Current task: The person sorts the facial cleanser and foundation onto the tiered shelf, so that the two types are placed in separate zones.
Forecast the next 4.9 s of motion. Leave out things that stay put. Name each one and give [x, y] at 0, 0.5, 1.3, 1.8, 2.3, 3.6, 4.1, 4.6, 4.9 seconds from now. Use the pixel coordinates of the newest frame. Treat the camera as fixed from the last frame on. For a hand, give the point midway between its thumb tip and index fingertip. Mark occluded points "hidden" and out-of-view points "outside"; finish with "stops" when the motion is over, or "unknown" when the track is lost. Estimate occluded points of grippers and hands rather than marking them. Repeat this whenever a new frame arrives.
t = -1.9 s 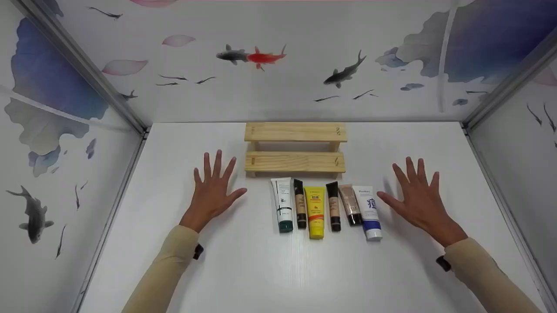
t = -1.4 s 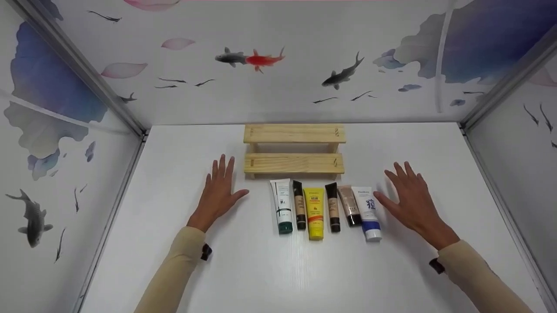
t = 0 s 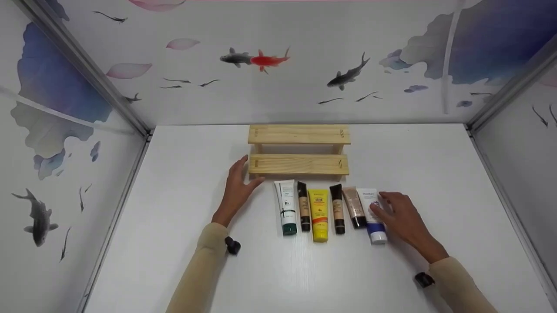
white and blue facial cleanser tube: [372, 216] [373, 215] [373, 215] [375, 214] [378, 201] [382, 164] [378, 158] [376, 153] [376, 149]
right hand: [378, 199] [375, 206] [375, 210] [376, 211] [380, 196] [385, 164] [381, 160] [379, 153] [379, 150]

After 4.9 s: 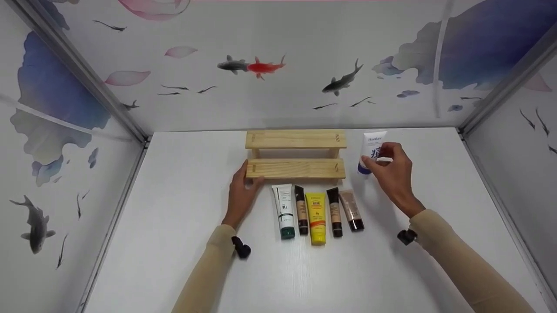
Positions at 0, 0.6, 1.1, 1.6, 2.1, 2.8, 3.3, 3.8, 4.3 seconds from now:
white and blue facial cleanser tube: [371, 152] [365, 141] [355, 136] [343, 134] [334, 132] [319, 128] [304, 126] [291, 125] [282, 125]
right hand: [374, 153] [368, 143] [358, 137] [347, 134] [337, 133] [322, 129] [307, 126] [295, 125] [286, 125]

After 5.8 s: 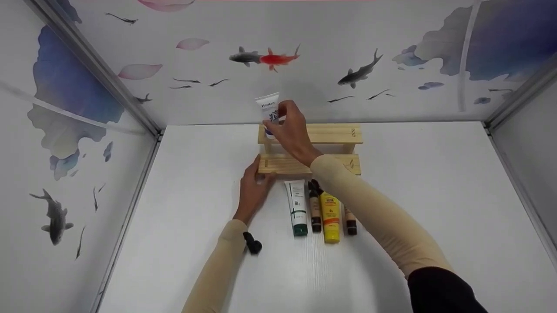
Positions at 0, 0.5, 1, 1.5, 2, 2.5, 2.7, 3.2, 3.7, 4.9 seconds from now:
right hand: [274, 116] [279, 119] [296, 122] [307, 133] [316, 149] [318, 171] [317, 177] [308, 188] [302, 186] [289, 190]

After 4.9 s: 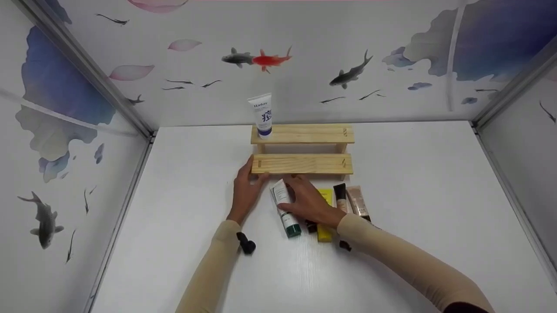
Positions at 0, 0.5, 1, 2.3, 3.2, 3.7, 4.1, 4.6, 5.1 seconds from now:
white cleanser tube with green cap: [285, 209] [283, 209] [283, 211] [294, 206] [318, 183] [329, 174] [334, 167] [334, 156] [329, 148]
right hand: [282, 190] [282, 203] [281, 205] [296, 200] [322, 177] [335, 169] [339, 163] [338, 151] [334, 144]

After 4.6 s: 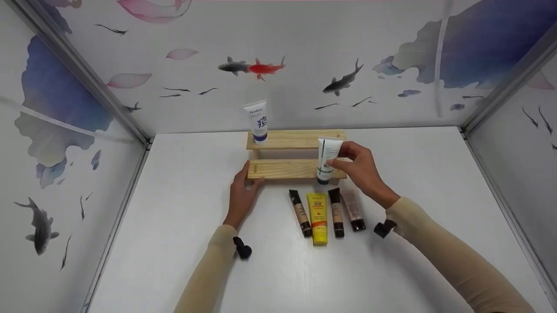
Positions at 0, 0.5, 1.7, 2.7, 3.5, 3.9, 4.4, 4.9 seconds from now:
white cleanser tube with green cap: [327, 160] [323, 152] [311, 126] [293, 118] [286, 117] [282, 120] stops
right hand: [332, 156] [328, 149] [316, 124] [298, 116] [290, 114] [286, 117] [287, 117] [299, 123]

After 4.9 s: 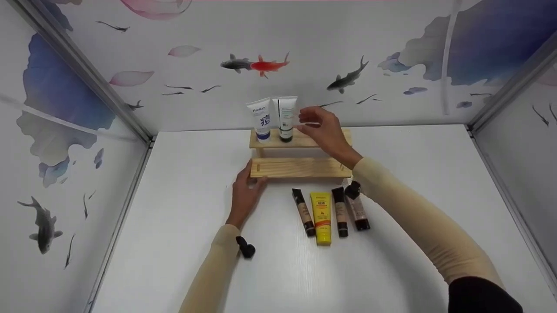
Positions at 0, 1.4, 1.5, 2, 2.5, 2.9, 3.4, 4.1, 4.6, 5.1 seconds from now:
right hand: [302, 122] [340, 152] [343, 153] [354, 168] [355, 182] [359, 189] [359, 195] [357, 197] [358, 198] [366, 190]

